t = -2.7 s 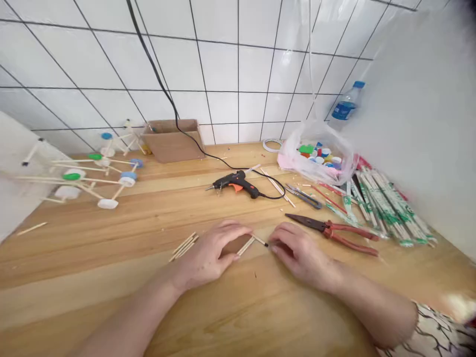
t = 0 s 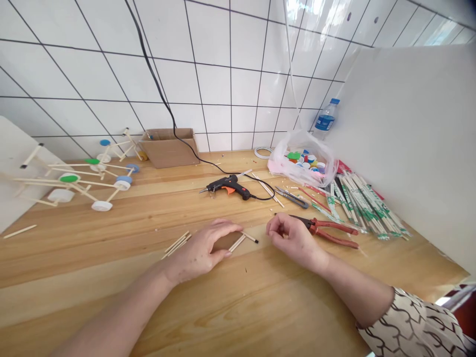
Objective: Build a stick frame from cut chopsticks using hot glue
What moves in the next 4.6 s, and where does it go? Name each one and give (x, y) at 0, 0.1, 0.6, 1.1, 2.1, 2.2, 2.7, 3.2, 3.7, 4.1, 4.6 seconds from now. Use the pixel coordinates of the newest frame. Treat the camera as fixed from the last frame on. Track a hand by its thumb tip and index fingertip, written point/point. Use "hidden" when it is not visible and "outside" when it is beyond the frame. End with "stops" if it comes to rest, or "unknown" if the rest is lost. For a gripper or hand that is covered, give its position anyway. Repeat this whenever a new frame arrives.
right hand: (272, 234)/(273, 236) (273, 235)/(275, 234) (281, 225)/(278, 227) (279, 215)/(276, 217) (270, 228)/(272, 226) (270, 231)/(274, 229) (271, 223)/(271, 227) (269, 237)/(272, 234) (268, 224)/(270, 228) (270, 231)/(269, 229) (272, 224)/(272, 226)

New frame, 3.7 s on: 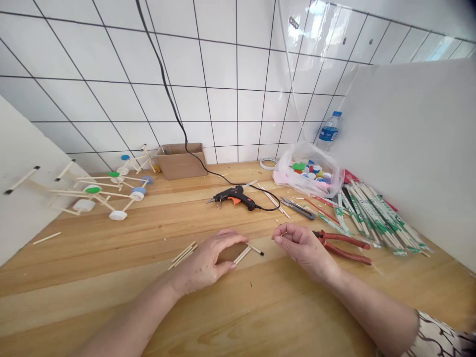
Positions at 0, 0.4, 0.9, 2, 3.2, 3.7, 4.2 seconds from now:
right hand: (273, 235)/(275, 240) (275, 243)/(274, 241) (277, 236)/(277, 238) (268, 256)/(258, 257) (265, 253)/(260, 256) stops

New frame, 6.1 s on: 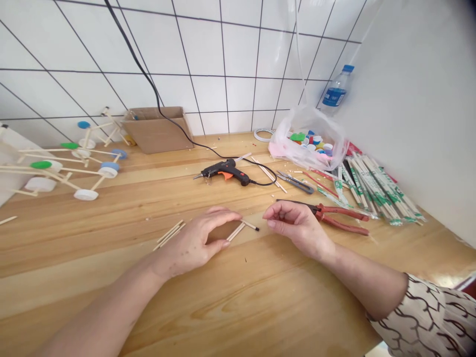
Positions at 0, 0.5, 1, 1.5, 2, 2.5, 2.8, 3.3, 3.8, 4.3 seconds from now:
right hand: (267, 225)/(267, 220) (266, 217)/(263, 218) (266, 227)/(264, 218) (267, 220)/(263, 218) (271, 222)/(266, 217) (271, 222)/(263, 221) (268, 229)/(258, 226) (270, 228)/(259, 225) (265, 226)/(258, 225) (270, 230)/(256, 229)

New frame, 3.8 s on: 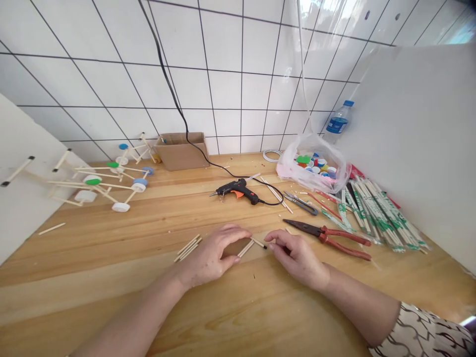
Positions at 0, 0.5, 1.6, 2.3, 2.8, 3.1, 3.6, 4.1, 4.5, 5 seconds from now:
right hand: (272, 245)/(265, 243) (276, 250)/(264, 247) (275, 253)/(266, 250) (275, 248)/(266, 248) (277, 245)/(269, 241) (277, 243)/(269, 240) (281, 241)/(272, 240) (307, 234)/(305, 229) (323, 240)/(325, 236) (324, 238)/(324, 240)

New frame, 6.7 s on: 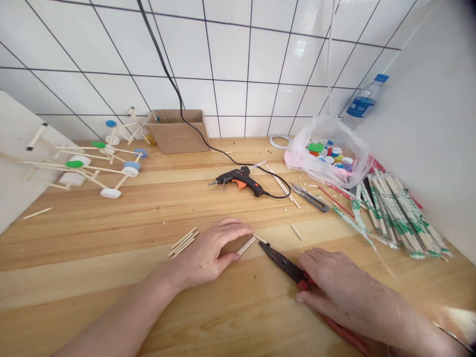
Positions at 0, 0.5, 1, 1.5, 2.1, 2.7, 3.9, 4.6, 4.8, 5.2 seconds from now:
left hand: (238, 251)/(257, 234) (238, 252)/(257, 235) (238, 252)/(257, 235) (236, 253)/(257, 234) (236, 254)/(257, 234) (238, 254)/(258, 234) (237, 252)/(257, 234) (234, 248)/(250, 227) (233, 243)/(248, 228) (232, 237)/(244, 227)
right hand: (301, 293)/(305, 286) (302, 293)/(304, 285) (301, 296)/(305, 286) (299, 295)/(304, 285) (300, 296)/(305, 286) (301, 295)/(306, 285) (301, 295)/(306, 285) (302, 296)/(306, 286) (302, 296)/(306, 286) (302, 284)/(315, 277)

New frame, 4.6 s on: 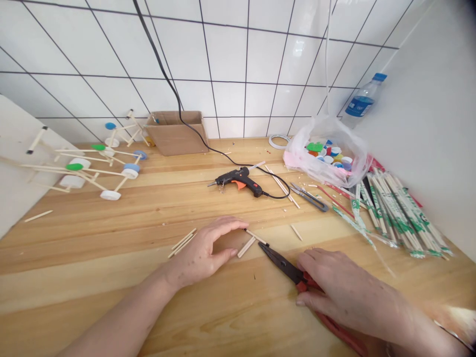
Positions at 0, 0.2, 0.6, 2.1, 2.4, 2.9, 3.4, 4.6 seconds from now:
left hand: (234, 248)/(250, 227) (233, 244)/(248, 229) (231, 237)/(244, 228) (209, 230)/(212, 228) (188, 234)/(192, 230) (190, 238)/(188, 243) (189, 238)/(186, 244) (187, 240)/(183, 244)
right hand: (302, 296)/(306, 286) (302, 296)/(306, 286) (302, 284)/(315, 277) (300, 237)/(310, 245) (298, 236)/(309, 244) (296, 229)/(305, 239) (295, 233)/(302, 242) (292, 247)/(299, 255)

